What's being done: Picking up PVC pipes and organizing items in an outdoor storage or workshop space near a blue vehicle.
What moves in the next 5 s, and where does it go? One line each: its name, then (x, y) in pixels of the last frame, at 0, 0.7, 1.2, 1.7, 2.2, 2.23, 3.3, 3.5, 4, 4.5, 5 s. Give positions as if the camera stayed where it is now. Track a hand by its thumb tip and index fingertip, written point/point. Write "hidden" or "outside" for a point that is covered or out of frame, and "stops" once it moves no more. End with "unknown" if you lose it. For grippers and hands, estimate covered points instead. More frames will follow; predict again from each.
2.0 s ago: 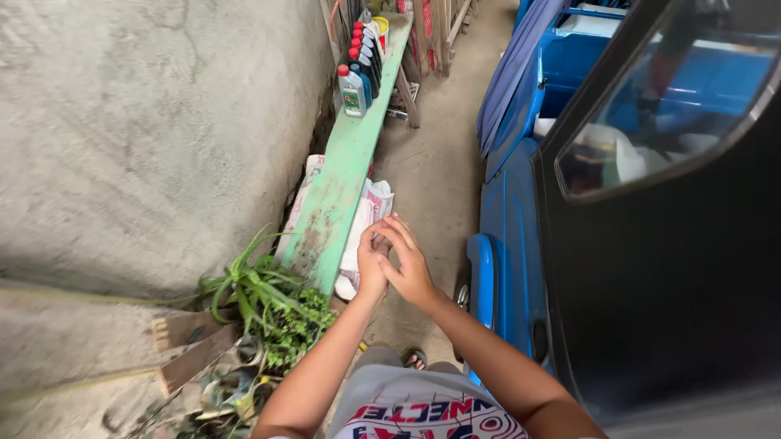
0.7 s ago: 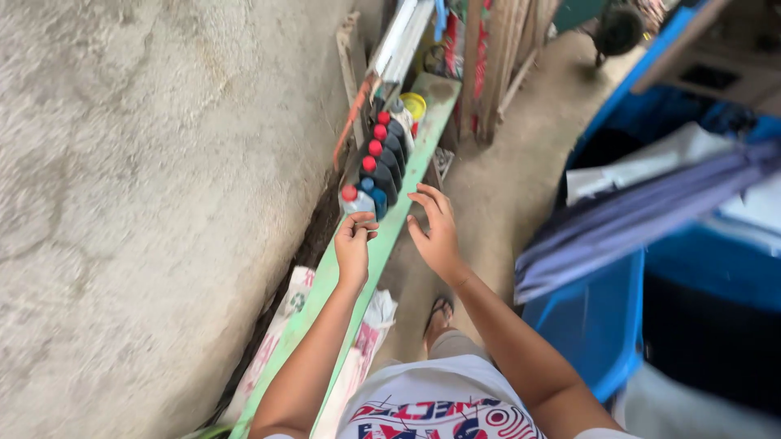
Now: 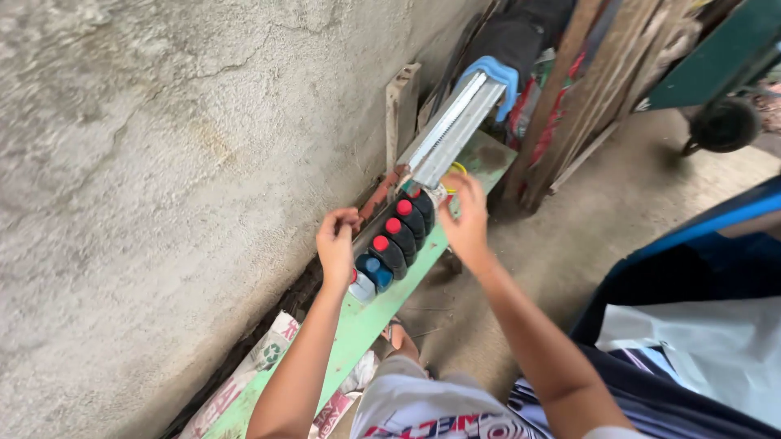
weathered wooden plank: (400, 119) (400, 119) (401, 121) (398, 136) (397, 158) (396, 161) (363, 202) (374, 187) (401, 158) (392, 164) (379, 163)
left hand: (348, 224)/(353, 214) (354, 163)/(361, 152) (383, 121)/(375, 108) (398, 113)/(372, 103) (394, 143)/(374, 138) (393, 146)/(373, 141) (351, 206)/(325, 201) (362, 190)/(336, 185) (389, 155)/(367, 148) (348, 195)/(349, 203) (305, 269)/(314, 268)
right hand: (444, 200)/(446, 180) (436, 82)/(439, 59) (420, 51)/(423, 36) (405, 79)/(408, 62) (404, 104)/(402, 98) (403, 107)/(401, 100) (373, 169)/(358, 152) (385, 152)/(372, 134) (412, 120)/(403, 104) (390, 133)/(386, 127) (361, 230)/(351, 217)

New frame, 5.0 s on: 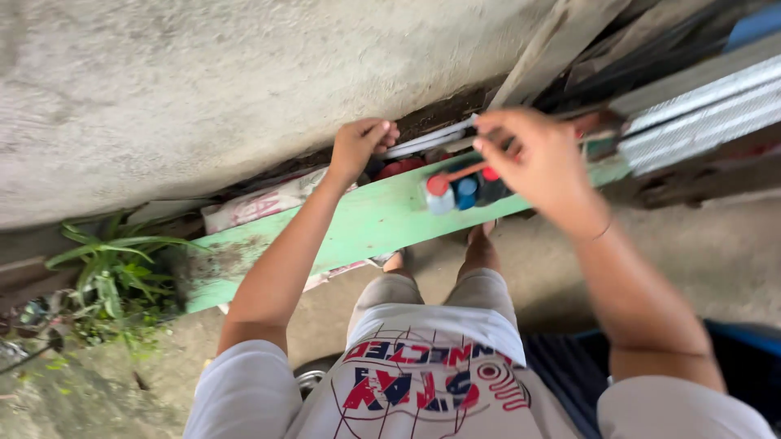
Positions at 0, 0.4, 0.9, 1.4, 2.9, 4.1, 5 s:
white PVC pipe with elbow: (430, 135) (430, 135) (430, 135) (430, 135) (424, 149) (443, 133) (442, 103)
white PVC pipe with elbow: (426, 145) (426, 145) (426, 145) (426, 145) (417, 158) (438, 150) (453, 121)
left hand: (384, 124)/(392, 128) (352, 160)/(359, 158) (326, 191)/(341, 185) (353, 152)/(365, 148) (374, 160)/(372, 151) (371, 170)/(376, 162) (357, 173)/(363, 153)
right hand: (480, 144)/(481, 121) (382, 199)/(382, 188) (371, 175)/(370, 166) (393, 145)/(404, 128) (381, 158)/(390, 151) (392, 155)/(397, 160) (376, 128)/(402, 122)

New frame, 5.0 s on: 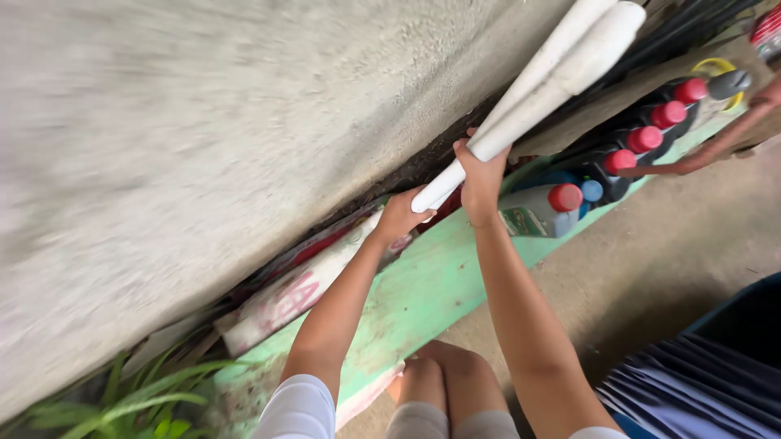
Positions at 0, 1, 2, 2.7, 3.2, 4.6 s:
white PVC pipe with elbow: (519, 91) outside outside hidden hidden hidden
white PVC pipe with elbow: (527, 112) (343, 354) outside hidden hidden hidden
left hand: (435, 214)/(431, 188) outside outside outside unknown
right hand: (459, 145)/(487, 127) (323, 436)/(334, 418) outside unknown

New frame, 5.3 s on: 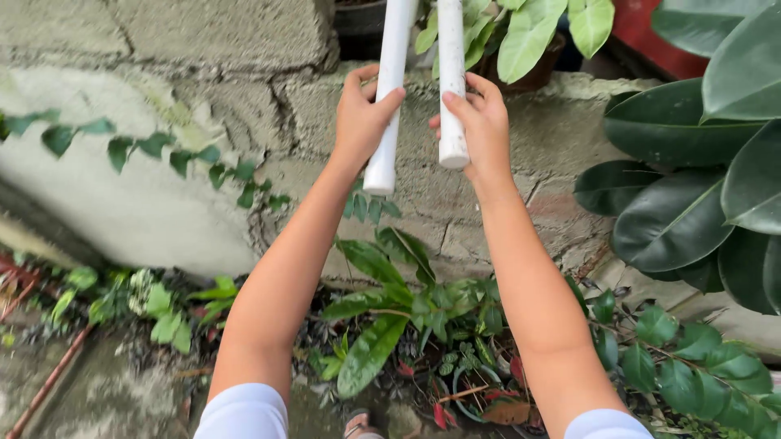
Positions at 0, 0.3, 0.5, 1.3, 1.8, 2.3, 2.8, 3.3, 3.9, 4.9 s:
white PVC pipe with elbow: (393, 61) (384, 39) (387, 41) (429, 69) (429, 69) hidden hidden hidden hidden hidden
white PVC pipe with elbow: (451, 55) (412, 32) (406, 37) (446, 64) (446, 64) hidden hidden hidden hidden hidden
left hand: (401, 91)/(376, 71) (396, 56)/(381, 45) (396, 55)/(384, 47) (434, 105)/(431, 94) (457, 151)/(464, 154) (467, 258)/(463, 263) (515, 351)/(548, 351) (633, 387)/(667, 431) (720, 344)/(724, 333) outside
right hand: (448, 94)/(461, 75) (413, 62)/(421, 47) (415, 66)/(411, 57) (462, 110)/(473, 88) (475, 159)/(482, 136) (458, 254)/(466, 236) (537, 345)/(549, 329) (604, 401)/(629, 375) (746, 374)/(703, 351) outside

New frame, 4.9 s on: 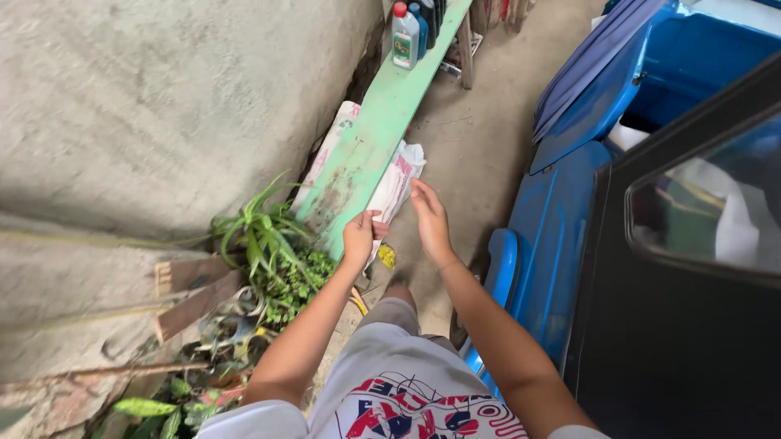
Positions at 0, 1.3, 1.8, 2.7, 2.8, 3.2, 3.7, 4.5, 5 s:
left hand: (370, 211)/(382, 215) outside outside outside outside outside outside outside outside
right hand: (416, 193)/(411, 180) outside outside outside outside outside outside outside outside

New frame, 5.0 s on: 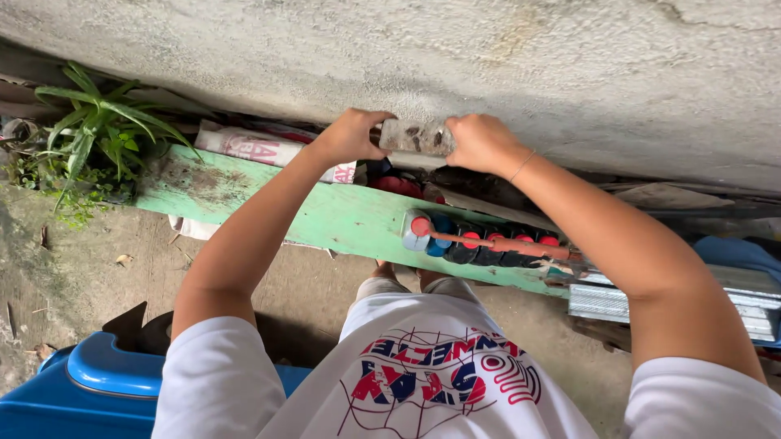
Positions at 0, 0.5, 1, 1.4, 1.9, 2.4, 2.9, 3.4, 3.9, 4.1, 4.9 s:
weathered wooden plank: (415, 144) (416, 141) (422, 137) (433, 140) (394, 133) (270, 119) (245, 117) (261, 116) (261, 111) (259, 110) (271, 124)
left hand: (386, 154)/(395, 119) (390, 150)/(395, 119) (400, 152)/(382, 104) (417, 154)/(405, 106) (353, 144)/(332, 89) (187, 149)/(142, 88) (179, 125)/(151, 89) (200, 123)/(174, 95) (202, 136)/(194, 116) (206, 135)/(184, 111) (211, 116)/(203, 93)
right hand: (455, 159)/(459, 136) (454, 154)/(457, 133) (458, 161)/(468, 132) (456, 157)/(474, 144) (412, 149)/(440, 133) (269, 145)/(296, 119) (240, 128)/(255, 113) (259, 124)/(267, 109) (254, 120)/(269, 105) (263, 124)/(262, 98) (258, 128)/(271, 118)

